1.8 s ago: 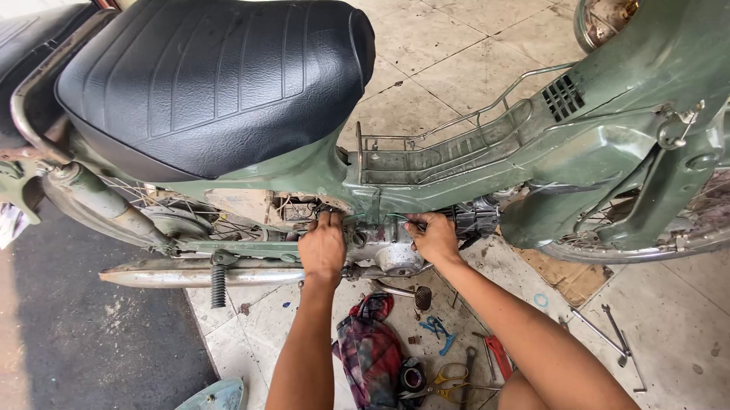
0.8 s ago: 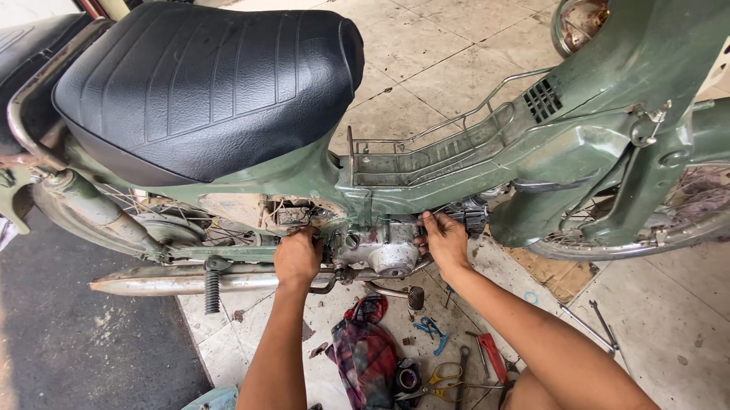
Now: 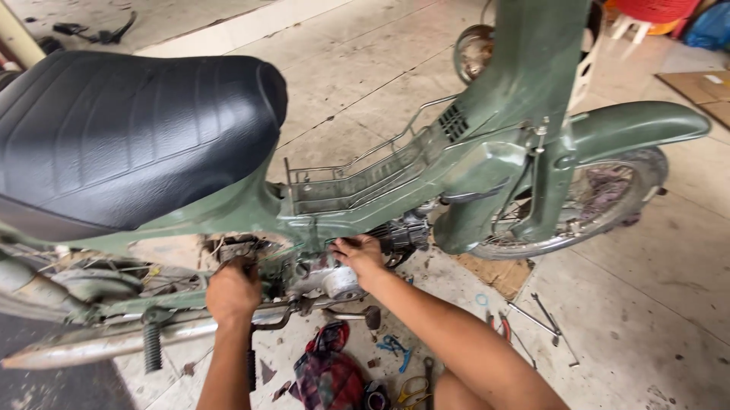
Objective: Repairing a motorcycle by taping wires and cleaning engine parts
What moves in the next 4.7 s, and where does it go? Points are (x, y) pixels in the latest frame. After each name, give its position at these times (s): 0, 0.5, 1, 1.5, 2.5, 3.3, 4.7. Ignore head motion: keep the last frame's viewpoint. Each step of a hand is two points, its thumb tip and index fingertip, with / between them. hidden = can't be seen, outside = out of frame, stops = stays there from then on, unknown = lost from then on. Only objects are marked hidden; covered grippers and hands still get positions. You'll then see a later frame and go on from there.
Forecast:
thin electrical wires: hidden hidden hidden hidden (249, 262) (263, 269) (256, 268)
left hand: (253, 275)/(251, 269) (252, 276)/(249, 273) (242, 276)/(241, 272) (281, 280)/(281, 278) (255, 254)/(248, 255) (261, 273)/(264, 276) (259, 275)/(261, 279)
right hand: (339, 239)/(341, 240) (337, 244)/(340, 242) (325, 246)/(330, 241) (305, 273)/(293, 266) (273, 279)/(270, 276) (269, 265)/(265, 264) (262, 265)/(262, 263)

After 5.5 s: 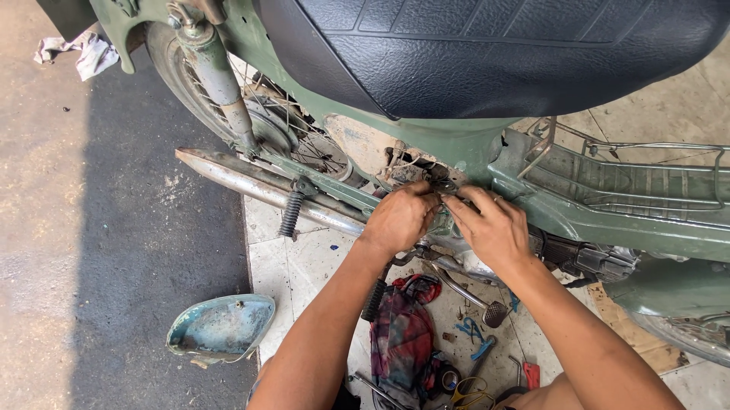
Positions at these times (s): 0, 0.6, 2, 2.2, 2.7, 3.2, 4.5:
right hand: (457, 203)/(450, 199) (449, 213)/(451, 214) (470, 214)/(460, 201) (463, 214)/(456, 208) (454, 204)/(450, 213) (455, 212)/(457, 206) (457, 207)/(462, 206)

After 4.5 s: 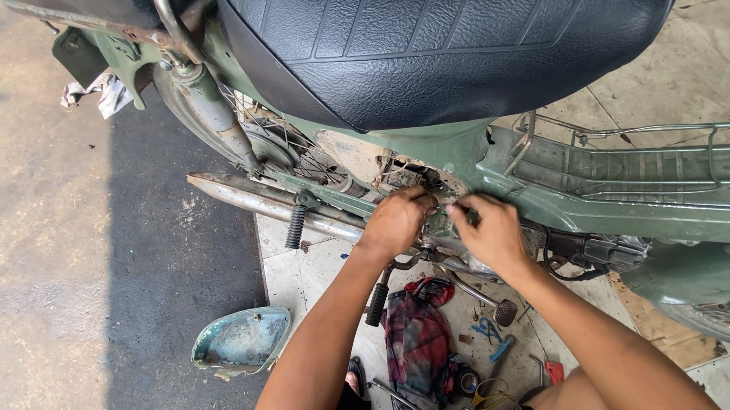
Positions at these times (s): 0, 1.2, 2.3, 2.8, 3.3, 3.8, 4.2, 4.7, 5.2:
thin electrical wires: (441, 205) (435, 210) (440, 207) (435, 210) (433, 207) (438, 205) (438, 207) (428, 212) (437, 215)
right hand: (451, 210)/(456, 208) (445, 216)/(445, 212) (447, 210)/(444, 205) (448, 216)/(451, 213) (446, 222)/(443, 207) (456, 191)/(449, 230) (454, 194)/(438, 201) (440, 220)/(439, 215) (440, 233)/(443, 202)

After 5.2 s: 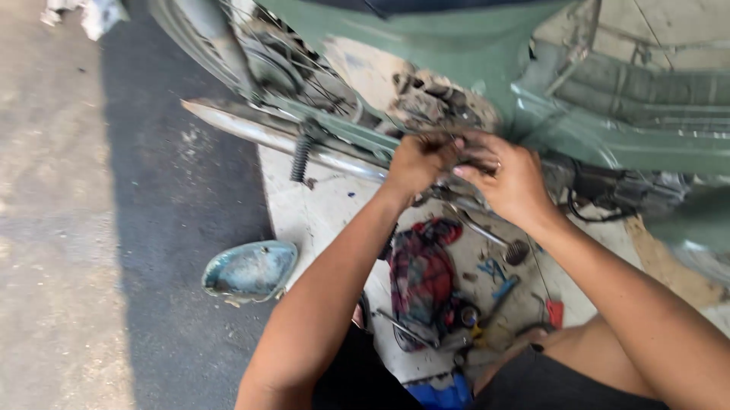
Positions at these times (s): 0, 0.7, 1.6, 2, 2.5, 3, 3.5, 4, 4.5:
roll of black electrical tape: (465, 315) (469, 318) (552, 212) (536, 209) (528, 209) (531, 214) (524, 188) (523, 192) (530, 188)
thin electrical wires: (454, 154) (458, 119) (529, 149) stops
left hand: (459, 144)/(456, 151) (462, 124)/(458, 138) (512, 218)/(521, 201) (508, 195)/(524, 182) (504, 196)/(524, 179) (516, 191)/(531, 187) (514, 158)/(522, 150) (522, 166)/(532, 156) (524, 155)/(534, 144)
right hand: (457, 172)/(461, 138) (467, 330)/(471, 322) (545, 203)/(531, 195) (533, 220)/(525, 179) (527, 221)/(521, 176) (537, 220)/(533, 205) (533, 205)/(538, 175) (542, 204)/(546, 184) (548, 203)/(557, 160)

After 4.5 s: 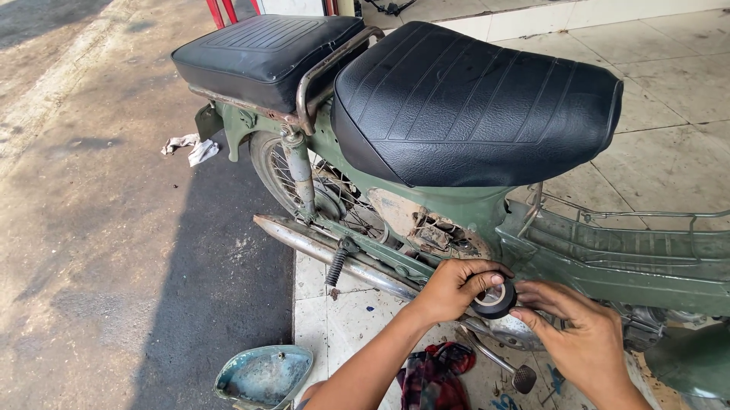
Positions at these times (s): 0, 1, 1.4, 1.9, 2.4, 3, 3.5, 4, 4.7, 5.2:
roll of black electrical tape: (494, 296) (493, 292) (492, 294) (494, 296) (502, 299) (486, 309) (498, 306) (505, 304) outside (439, 295)
thin electrical wires: (499, 274) (499, 274) (499, 274) (499, 274) (499, 274) (499, 274) (499, 274) hidden hidden (448, 261)
short strip of black tape: hidden hidden hidden hidden hidden hidden hidden hidden (541, 242) (490, 259)
left hand: (499, 280)/(507, 274) (498, 275)/(505, 276) (499, 277)/(507, 276) (496, 282)/(502, 286) (502, 314)/(515, 279) (492, 331)/(495, 305) (505, 327)/(492, 275) (515, 300)/(504, 281) outside (447, 267)/(439, 257)
right hand: (517, 320)/(522, 288) (519, 299)/(517, 273) (517, 301)/(523, 291) (521, 307)/(523, 294) (530, 300)/(532, 285) (507, 308)/(513, 282) (504, 293)/(501, 293) (506, 297)/(508, 297) (530, 247)/(536, 254) (483, 263)/(484, 254)

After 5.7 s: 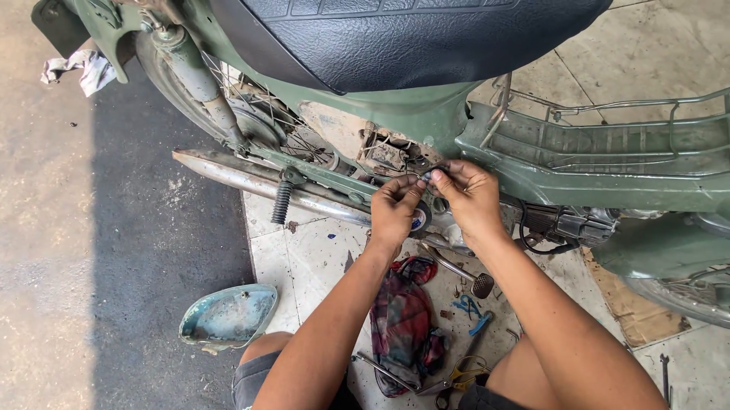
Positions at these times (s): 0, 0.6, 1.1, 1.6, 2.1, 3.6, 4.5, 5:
thin electrical wires: (417, 177) (418, 177) (416, 177) (420, 180) (425, 183) (427, 185) (429, 182) (432, 181)
short strip of black tape: (429, 174) (425, 178) (423, 175) (423, 188) (426, 192) (428, 191) stops
left hand: (421, 183)/(419, 181) (421, 185)/(415, 180) (422, 192)/(415, 175) (422, 194)/(418, 173) (428, 198)/(425, 173) (428, 196)/(427, 191) (428, 202)/(424, 180) (431, 206)/(428, 180)
right hand: (436, 172)/(438, 164) (426, 179)/(431, 173) (424, 180)/(429, 172) (429, 189)/(428, 186) (430, 187)/(426, 185) (433, 202)/(437, 191) (439, 190)/(441, 172) (437, 191)/(441, 184)

